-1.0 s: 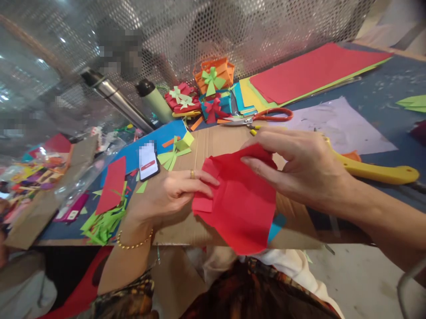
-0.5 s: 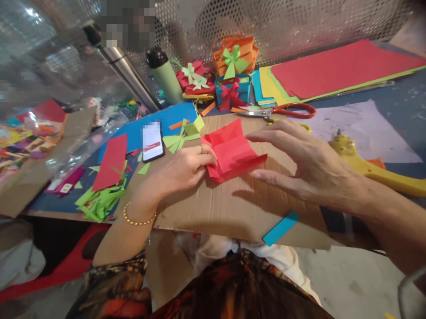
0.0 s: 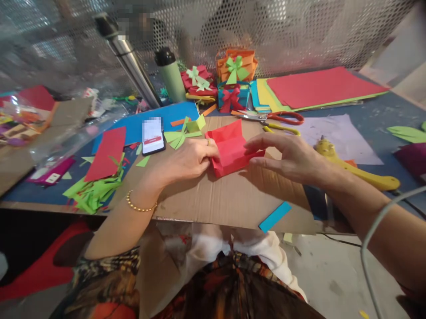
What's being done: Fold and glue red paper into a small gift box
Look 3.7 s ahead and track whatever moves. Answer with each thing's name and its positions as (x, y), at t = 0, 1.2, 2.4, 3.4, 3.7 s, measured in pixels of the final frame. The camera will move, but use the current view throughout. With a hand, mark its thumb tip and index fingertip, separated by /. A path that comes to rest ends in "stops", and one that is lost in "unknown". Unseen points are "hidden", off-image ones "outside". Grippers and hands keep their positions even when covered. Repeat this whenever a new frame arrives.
red folded paper box: (233, 149) (234, 157) (235, 164) (234, 167) (234, 169)
left hand: (206, 157)/(216, 165) (223, 152)/(230, 150) (213, 155)/(226, 161) (224, 155)/(217, 151) (223, 158)/(217, 153)
right hand: (249, 158)/(245, 152) (251, 162)/(249, 171) (256, 164)/(248, 169) (251, 157)/(252, 155) (254, 154)/(258, 153)

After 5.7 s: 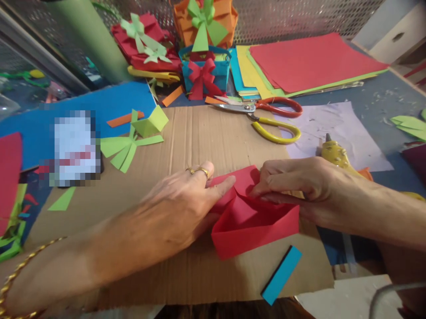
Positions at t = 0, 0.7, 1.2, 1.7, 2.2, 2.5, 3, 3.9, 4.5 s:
red folded paper box: (252, 215) (252, 212) (244, 199) (241, 191) (242, 195) (235, 192) (242, 182) (234, 195) (230, 195)
left hand: (211, 200)/(233, 188) (213, 198)/(225, 192) (213, 197)/(226, 183) (216, 191)/(220, 157) (222, 201)/(208, 188) (227, 182)/(217, 160) (254, 180)/(228, 164) (239, 174)/(220, 175) (232, 166)/(217, 175)
right hand: (267, 184)/(267, 206) (244, 174)/(241, 173) (233, 172)/(236, 167) (232, 176)/(234, 173) (233, 178)/(242, 169) (237, 178)/(246, 160) (249, 161)/(245, 149) (228, 164)/(235, 162) (226, 160)/(239, 163)

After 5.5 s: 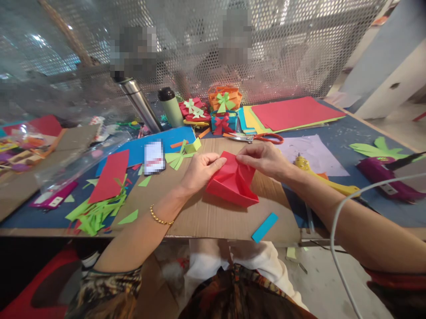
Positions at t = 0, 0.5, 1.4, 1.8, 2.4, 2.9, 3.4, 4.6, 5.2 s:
red folded paper box: (232, 180) (240, 193) (234, 194) (234, 195) (238, 195) (239, 196) (237, 197) (239, 201) (240, 203)
left hand: (230, 159)/(214, 172) (237, 169)/(229, 180) (228, 170)/(223, 177) (236, 163)/(228, 175) (236, 165)/(220, 179) (238, 156)/(228, 178) (235, 167)/(223, 179) (236, 171)/(226, 181) (244, 173)/(230, 181)
right hand: (233, 158)/(239, 165) (234, 163)/(231, 165) (233, 164)/(229, 174) (235, 164)/(230, 172) (232, 165)/(237, 171) (234, 166)/(239, 171) (233, 167)/(241, 174) (230, 172)/(239, 176) (230, 170)/(244, 178)

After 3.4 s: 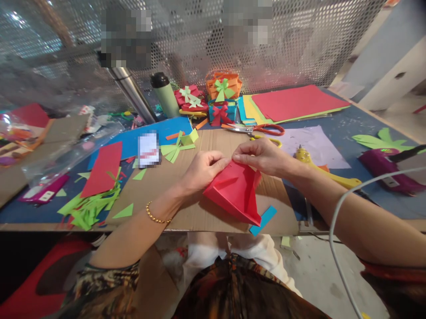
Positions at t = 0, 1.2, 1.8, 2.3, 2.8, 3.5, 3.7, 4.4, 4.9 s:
red folded paper box: (235, 191) (236, 194) (238, 196) (227, 155) (229, 158) (236, 166) (236, 169) (238, 171) (237, 173)
left hand: (234, 159)/(221, 172) (234, 164)/(224, 174) (242, 165)/(228, 174) (215, 137)/(210, 149) (218, 144)/(214, 151) (228, 152)/(227, 155) (230, 147)/(227, 154) (230, 146)/(224, 160) (227, 149)/(226, 159)
right hand: (231, 159)/(239, 166) (228, 164)/(237, 169) (228, 162)/(242, 170) (240, 133)/(243, 147) (233, 143)/(236, 147) (231, 144)/(241, 155) (230, 145)/(239, 156) (234, 138)/(249, 155) (233, 142)/(250, 157)

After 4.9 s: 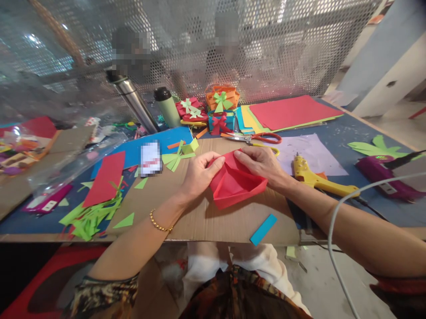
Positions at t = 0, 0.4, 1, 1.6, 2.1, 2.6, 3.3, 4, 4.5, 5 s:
red folded paper box: (236, 182) (237, 183) (238, 186) (236, 187) (235, 185) (235, 186) (232, 189) stops
right hand: (232, 151)/(249, 166) (230, 152)/(244, 164) (228, 153)/(243, 165) (230, 152)/(242, 167) (226, 160)/(235, 159) (229, 159)/(236, 158) (230, 162)/(230, 168) (236, 163)/(231, 170) (237, 164)/(231, 172) (238, 161)/(235, 164)

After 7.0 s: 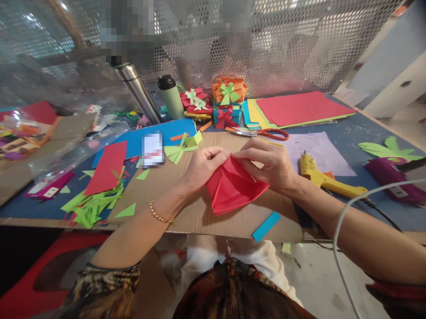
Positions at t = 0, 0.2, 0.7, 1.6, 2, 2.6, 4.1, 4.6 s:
red folded paper box: (234, 185) (234, 185) (234, 187) (234, 187) (234, 187) (234, 188) (235, 182) (238, 162)
left hand: (233, 153)/(231, 164) (234, 152)/(232, 163) (232, 155)/(232, 166) (233, 155)/(230, 168) (233, 155)/(231, 165) (234, 156)/(227, 168) (217, 133)/(225, 145) (230, 145)/(225, 140)
right hand: (240, 157)/(231, 164) (241, 155)/(232, 159) (231, 155)/(241, 165) (232, 154)/(243, 167) (233, 153)/(244, 166) (232, 157)/(239, 166) (234, 155)/(241, 160) (246, 141)/(250, 148)

